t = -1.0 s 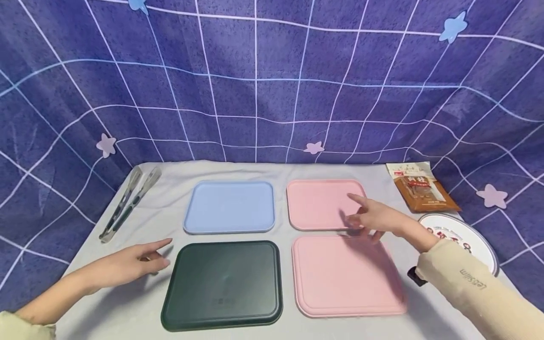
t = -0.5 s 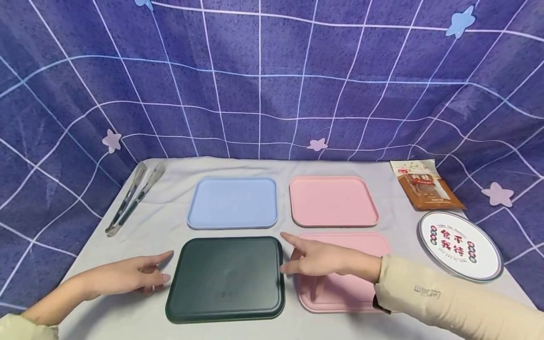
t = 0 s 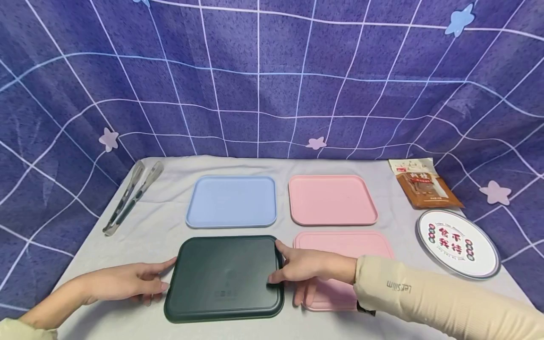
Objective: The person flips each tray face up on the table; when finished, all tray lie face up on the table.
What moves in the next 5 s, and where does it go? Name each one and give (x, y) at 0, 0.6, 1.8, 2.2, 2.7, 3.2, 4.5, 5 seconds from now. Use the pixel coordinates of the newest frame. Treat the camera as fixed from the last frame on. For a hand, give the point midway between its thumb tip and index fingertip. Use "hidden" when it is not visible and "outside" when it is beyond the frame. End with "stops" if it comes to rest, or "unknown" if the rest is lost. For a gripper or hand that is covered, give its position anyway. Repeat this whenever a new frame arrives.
dark green tray: (226, 276) (225, 276) (222, 270) (222, 267) (222, 268) (224, 265) (228, 259) (228, 258)
left hand: (167, 270) (164, 272) (154, 257) (160, 253) (165, 258) (169, 254) (174, 245) (178, 245)

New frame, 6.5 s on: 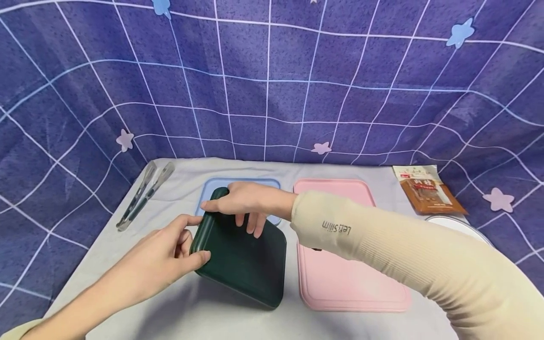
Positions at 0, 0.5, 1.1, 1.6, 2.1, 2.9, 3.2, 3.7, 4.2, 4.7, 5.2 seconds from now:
dark green tray: (243, 250) (247, 248) (251, 248) (270, 248) (304, 244) (269, 240) (256, 240) (241, 247) (229, 253) (229, 263) (228, 266)
left hand: (204, 238) (210, 239) (219, 236) (217, 248) (215, 249) (207, 243) (196, 241) (181, 246) (169, 248) (171, 256) (170, 264)
right hand: (212, 202) (214, 207) (225, 206) (246, 202) (300, 186) (311, 206) (299, 213) (287, 228) (280, 241) (279, 255) (278, 256)

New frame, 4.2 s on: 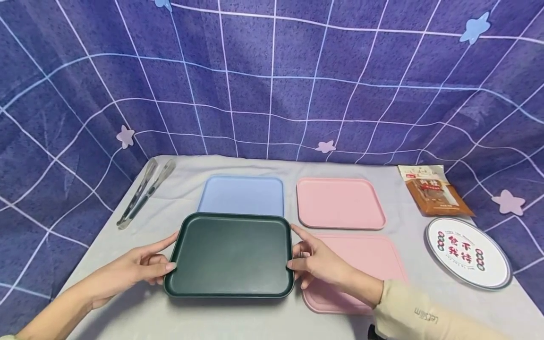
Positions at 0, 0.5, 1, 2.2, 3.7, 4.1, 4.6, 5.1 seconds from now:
dark green tray: (231, 254) (231, 264) (230, 268) (233, 266) stops
left hand: (170, 248) (172, 256) (171, 265) (176, 265) (178, 263) (178, 264) (178, 261) (188, 229)
right hand: (283, 243) (282, 257) (281, 257) (282, 259) (282, 259) (281, 259) (281, 258) (307, 250)

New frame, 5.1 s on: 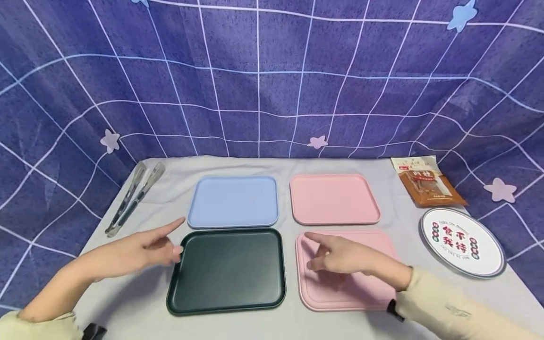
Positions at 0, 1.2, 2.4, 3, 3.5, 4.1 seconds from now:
pink tray: (349, 269) (349, 269) (351, 263) (353, 259) (354, 257) (361, 250)
left hand: (177, 233) (296, 274) (296, 271) (302, 259) (306, 251) (321, 237)
right hand: (301, 249) (389, 257) stops

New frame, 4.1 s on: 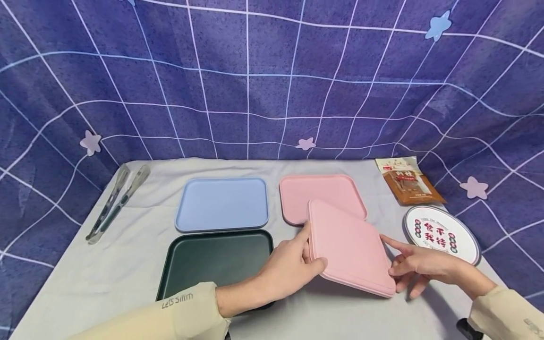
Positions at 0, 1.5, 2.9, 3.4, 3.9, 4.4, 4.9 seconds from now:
pink tray: (350, 248) (359, 245) (390, 232) (387, 234) (383, 236) (364, 234) (349, 250)
left hand: (313, 237) (328, 230) (324, 240) (312, 237) (314, 235) (296, 230) (288, 243)
right hand: (379, 252) (321, 195) (370, 184) unknown

